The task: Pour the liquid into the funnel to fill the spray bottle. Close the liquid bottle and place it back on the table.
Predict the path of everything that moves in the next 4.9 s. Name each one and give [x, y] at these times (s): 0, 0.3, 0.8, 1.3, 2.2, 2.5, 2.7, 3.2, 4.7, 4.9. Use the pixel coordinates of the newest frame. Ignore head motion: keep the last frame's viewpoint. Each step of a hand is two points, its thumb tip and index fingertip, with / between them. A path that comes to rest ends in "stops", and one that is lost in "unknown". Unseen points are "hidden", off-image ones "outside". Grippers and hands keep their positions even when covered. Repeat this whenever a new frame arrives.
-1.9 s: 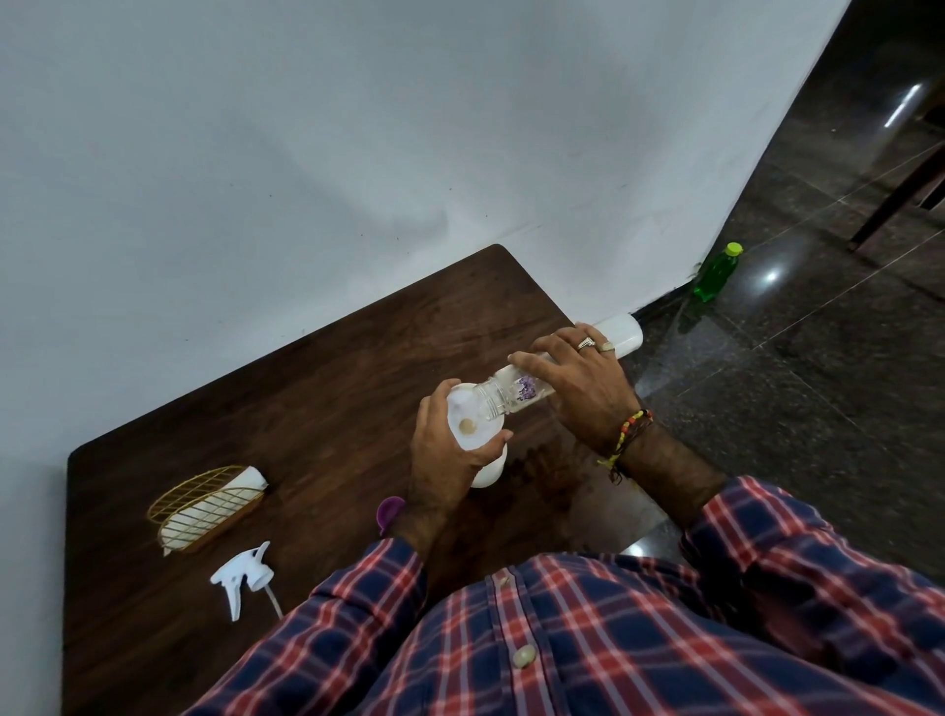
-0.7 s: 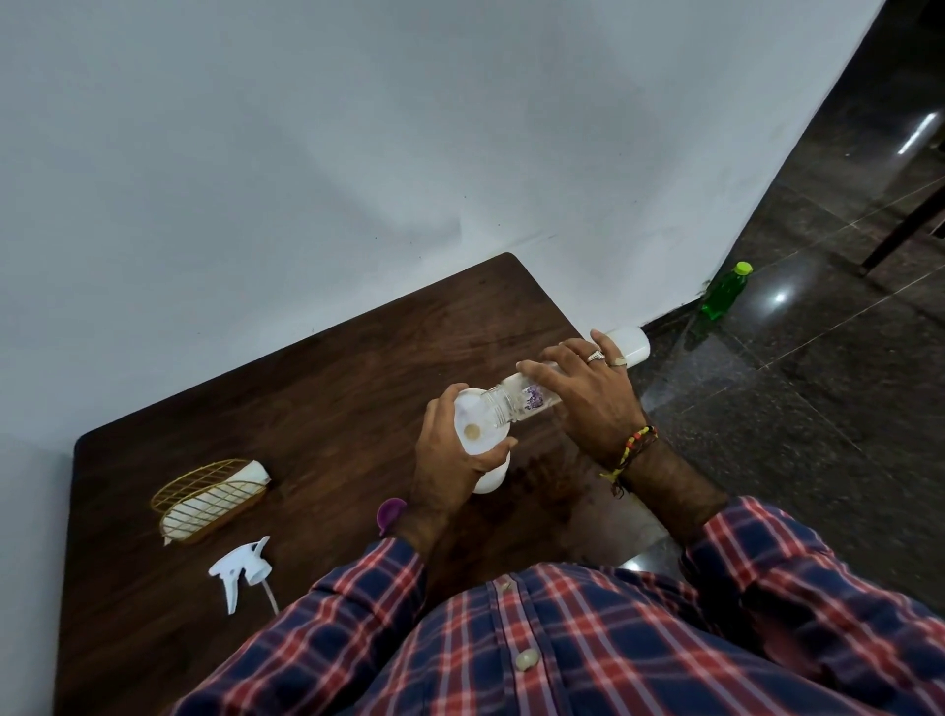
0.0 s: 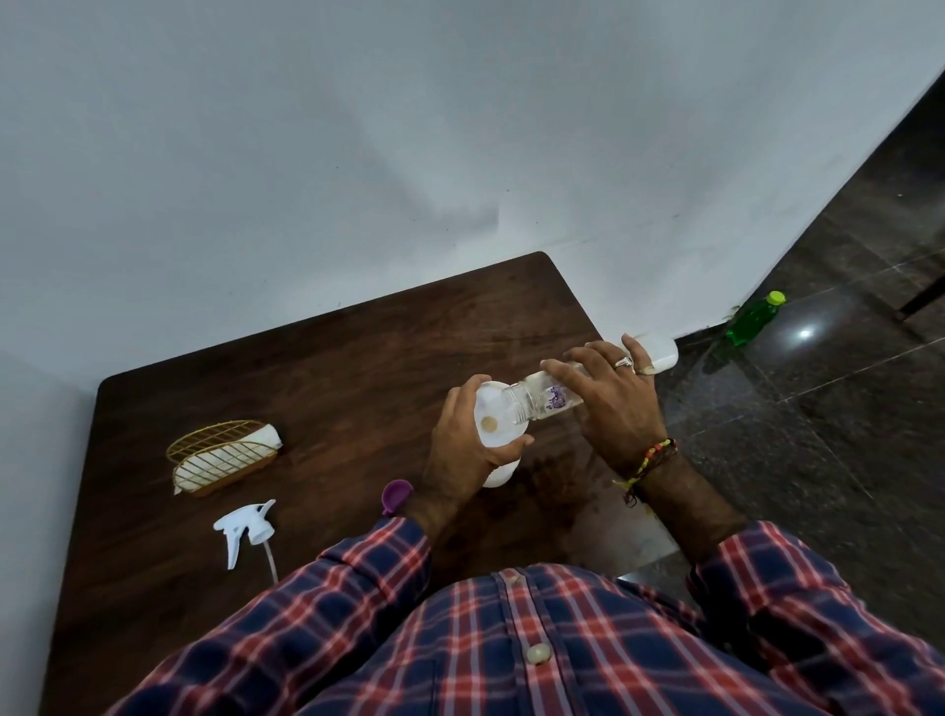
clear printed liquid bottle: [594, 379] [592, 379] [592, 378] [591, 377] [591, 385] [583, 406] [582, 408] [570, 455] [364, 499] [353, 504]
purple bottle cap: [396, 496] [396, 496] [396, 496] [396, 496] [396, 496] [396, 496] [396, 496] [407, 494] [247, 467] [240, 473]
left hand: [527, 438]/[485, 383] [528, 439]/[487, 382] [528, 438]/[487, 382] [528, 440]/[487, 382] [531, 440]/[486, 378] [531, 442]/[479, 366] [536, 447]/[474, 358] [424, 486]/[402, 458] [284, 464]/[254, 437] [283, 469]/[249, 446]
right hand: [586, 401]/[553, 363] [584, 400]/[552, 363] [585, 404]/[552, 366] [585, 401]/[552, 364] [581, 407]/[554, 367] [558, 420]/[557, 371] [552, 422]/[578, 374] [535, 450]/[582, 418] [319, 520]/[338, 453] [301, 525]/[320, 454]

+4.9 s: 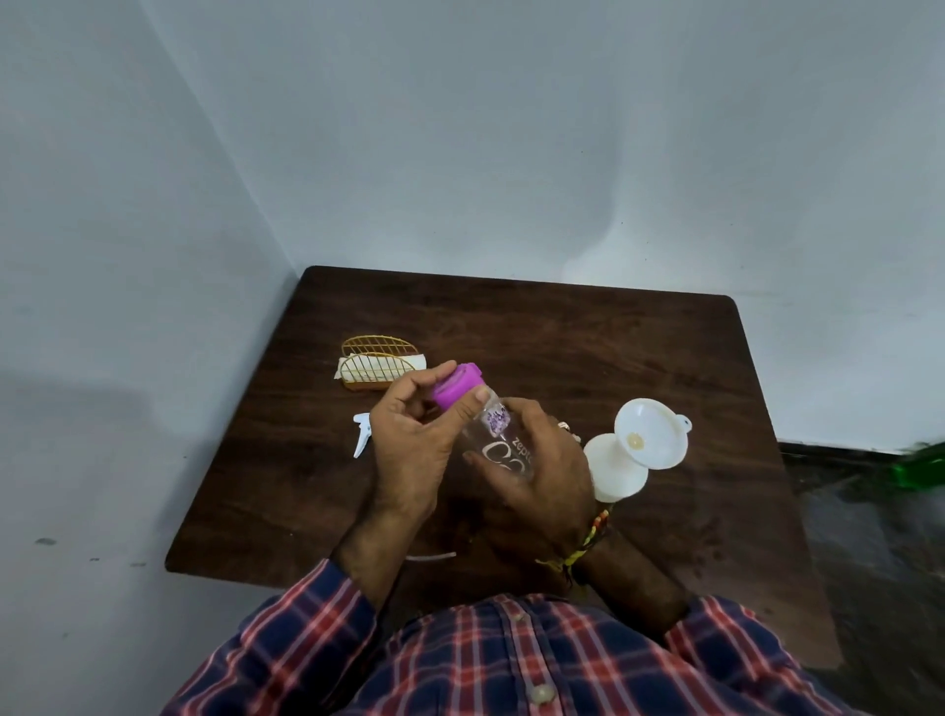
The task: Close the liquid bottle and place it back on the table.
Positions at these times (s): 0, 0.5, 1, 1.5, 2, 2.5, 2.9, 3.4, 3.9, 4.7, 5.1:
clear printed liquid bottle: [512, 453] [497, 457] [494, 462] [501, 458] [508, 440] [494, 447] [490, 450] [474, 458] [474, 431] [404, 273] [402, 270]
purple bottle cap: [458, 385] [445, 379] [455, 379] [455, 378] [458, 365] [454, 377] [453, 381] [439, 385] [443, 373] [399, 235] [395, 233]
left hand: [482, 397]/[456, 366] [449, 392]/[443, 357] [426, 383]/[422, 350] [441, 380]/[428, 344] [473, 367]/[437, 319] [493, 354]/[446, 337] [487, 363]/[441, 339] [457, 409]/[436, 357] [358, 406]/[331, 389] [360, 508]/[321, 415] [357, 508]/[320, 413]
right hand: [467, 450]/[498, 399] [456, 450]/[481, 403] [454, 448]/[485, 403] [459, 443]/[489, 399] [466, 436]/[492, 385] [457, 443]/[487, 395] [455, 445]/[480, 401] [447, 449]/[460, 410] [439, 424]/[466, 389] [389, 274]/[415, 258] [384, 276]/[413, 256]

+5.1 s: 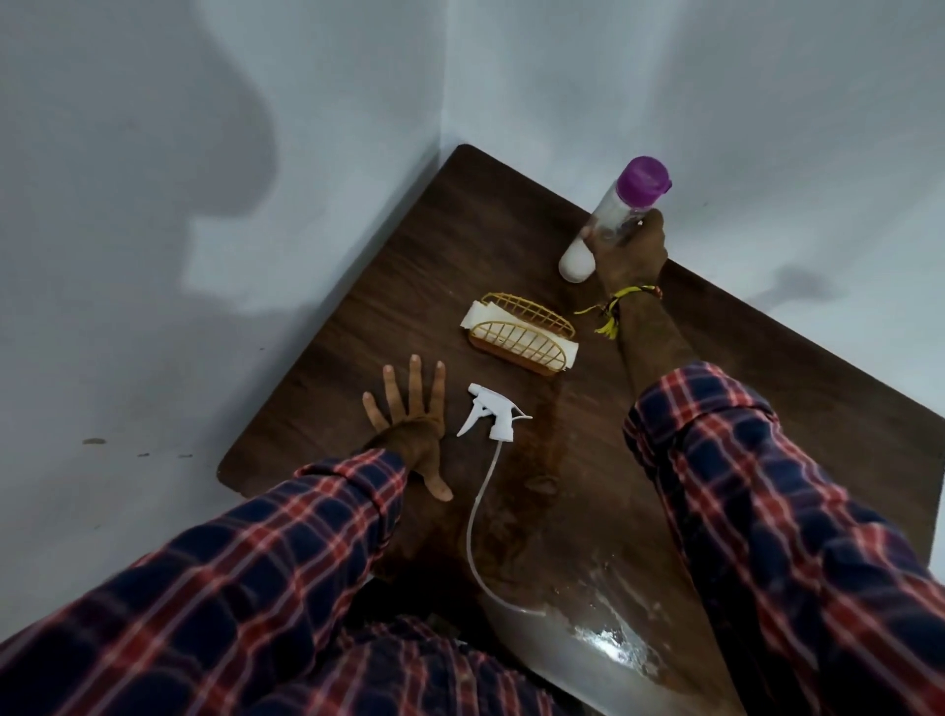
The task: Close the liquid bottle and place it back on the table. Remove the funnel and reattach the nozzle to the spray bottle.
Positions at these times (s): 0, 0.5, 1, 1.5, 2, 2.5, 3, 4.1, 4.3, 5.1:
white plastic funnel: [885, 644] [885, 644] [885, 644] [885, 644] [886, 632] [915, 630] [904, 526] [710, 322] [690, 301] [690, 301]
white spray bottle body: [760, 597] [760, 597] [760, 597] [760, 597] [755, 595] [753, 591] [738, 583] stops
left hand: [448, 505]/[435, 365] [454, 509]/[433, 367] [452, 468]/[464, 398] [682, 629]/[699, 527] [789, 643]/[779, 570] [786, 649]/[783, 568] [618, 519]/[628, 425] [568, 497]/[598, 410] [569, 500]/[600, 408] [475, 455]/[484, 427]
right hand: [585, 226]/[632, 213] [641, 352]/[659, 348] [680, 518]/[683, 512] [822, 642]/outside [860, 669]/[922, 601] [894, 666]/outside outside unknown

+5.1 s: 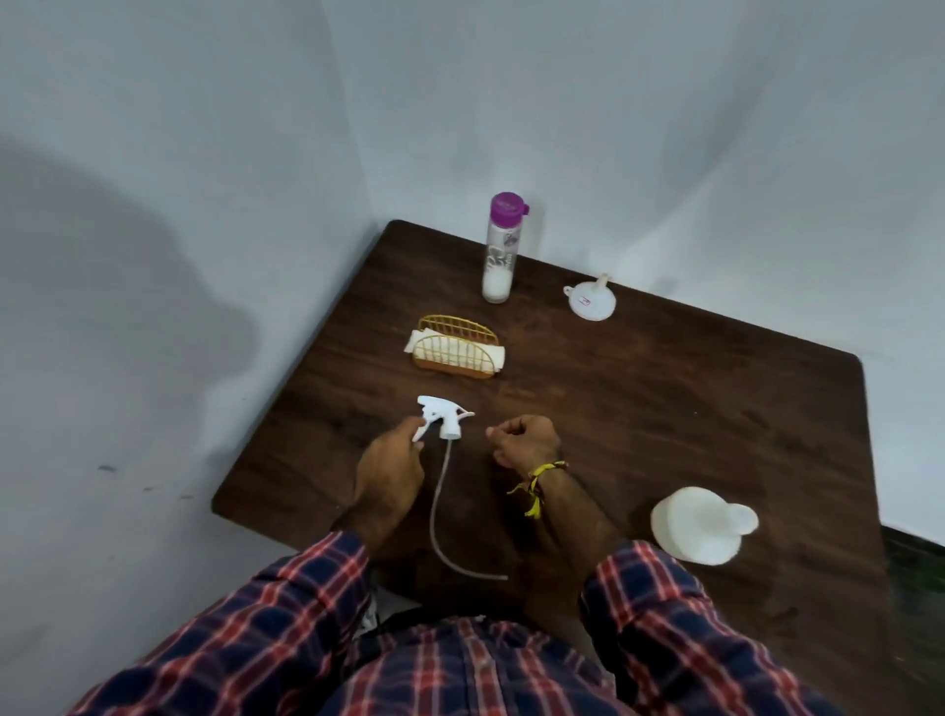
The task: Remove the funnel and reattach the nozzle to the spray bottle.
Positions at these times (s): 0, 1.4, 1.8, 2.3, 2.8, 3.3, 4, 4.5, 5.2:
white spray bottle body: [700, 526] [700, 526] [700, 526] [700, 526] [691, 524] [688, 532] [684, 534] stops
white trigger spray nozzle with tube: [442, 413] [772, 290] outside outside [789, 480] [733, 495] [741, 511] stops
left hand: [419, 443]/[425, 421] [588, 464]/[597, 446] [809, 531]/[818, 525] [754, 511]/[760, 505] [742, 542]/[734, 503] [732, 549]/[722, 517] [716, 541]/[718, 517] [718, 546]/[719, 519] [723, 553]/[721, 514]
right hand: [486, 428]/[495, 436] [726, 332]/[762, 338] outside outside [790, 514]/[800, 489] [736, 526]/[743, 495] [733, 532]/[761, 531] [735, 541]/[763, 528] [731, 527]/[749, 513]

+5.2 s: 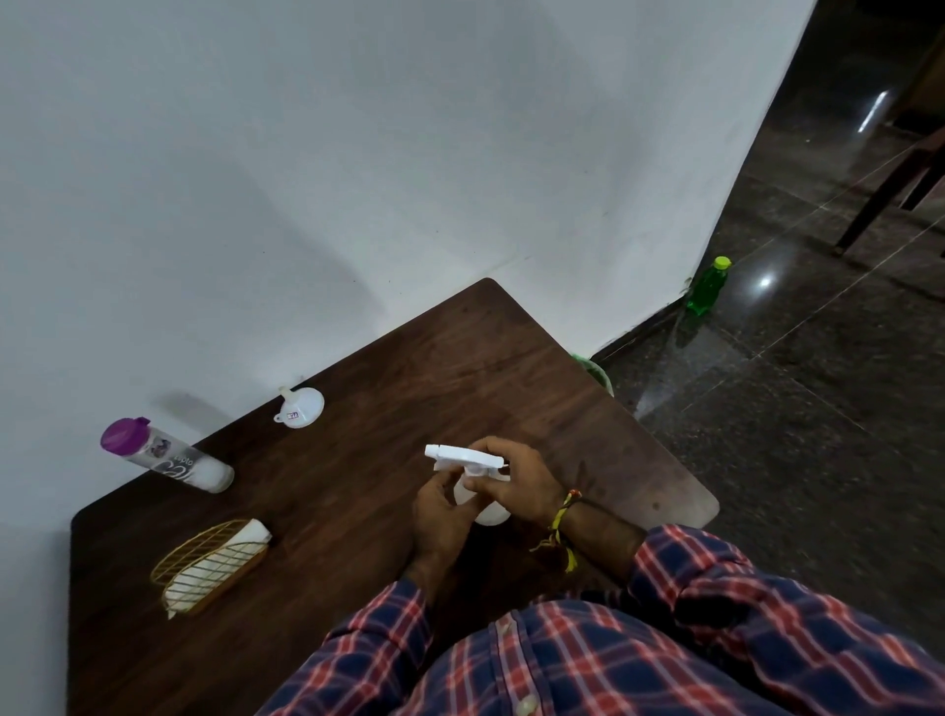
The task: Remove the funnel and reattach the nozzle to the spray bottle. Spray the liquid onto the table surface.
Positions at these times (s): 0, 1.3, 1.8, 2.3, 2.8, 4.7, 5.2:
white spray bottle body: [486, 499] [494, 508] [483, 537] [513, 568] [548, 553] [568, 508] [542, 540]
white trigger spray nozzle with tube: [467, 459] [468, 463] [413, 498] [385, 529] [420, 506] [462, 447] [423, 501]
left hand: [493, 495]/[475, 469] [504, 516]/[480, 473] [387, 605]/[347, 583] [379, 646]/[342, 591] [393, 625]/[363, 601] unknown
right hand: [465, 482]/[467, 460] [439, 477]/[441, 457] [398, 509]/[396, 508] [369, 546]/[402, 528] [399, 527]/[424, 508] [452, 463]/[479, 449] [409, 524]/[435, 503]

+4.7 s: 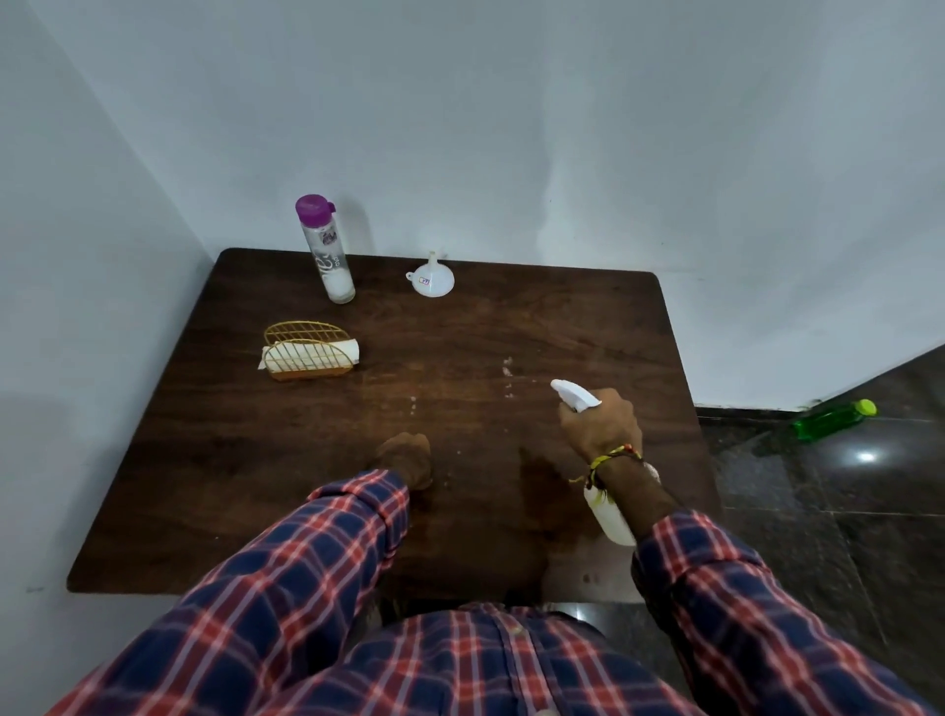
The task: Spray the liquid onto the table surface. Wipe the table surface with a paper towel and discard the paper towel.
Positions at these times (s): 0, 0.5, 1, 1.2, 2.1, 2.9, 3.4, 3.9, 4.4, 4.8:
white spray bottle body: [617, 505] [577, 513] [617, 485] [591, 445] [545, 272] stops
white trigger spray nozzle with tube: [574, 394] [514, 414] [547, 389] [570, 341] [565, 219] stops
right hand: [555, 401]/[580, 407] [491, 424]/[514, 423] [533, 392]/[556, 405] [550, 350]/[558, 350] [542, 234]/[566, 236] [566, 251]/[573, 229] [571, 354]/[576, 338] [470, 398]/[468, 390] [367, 350]/[373, 353] [343, 333]/[347, 332]

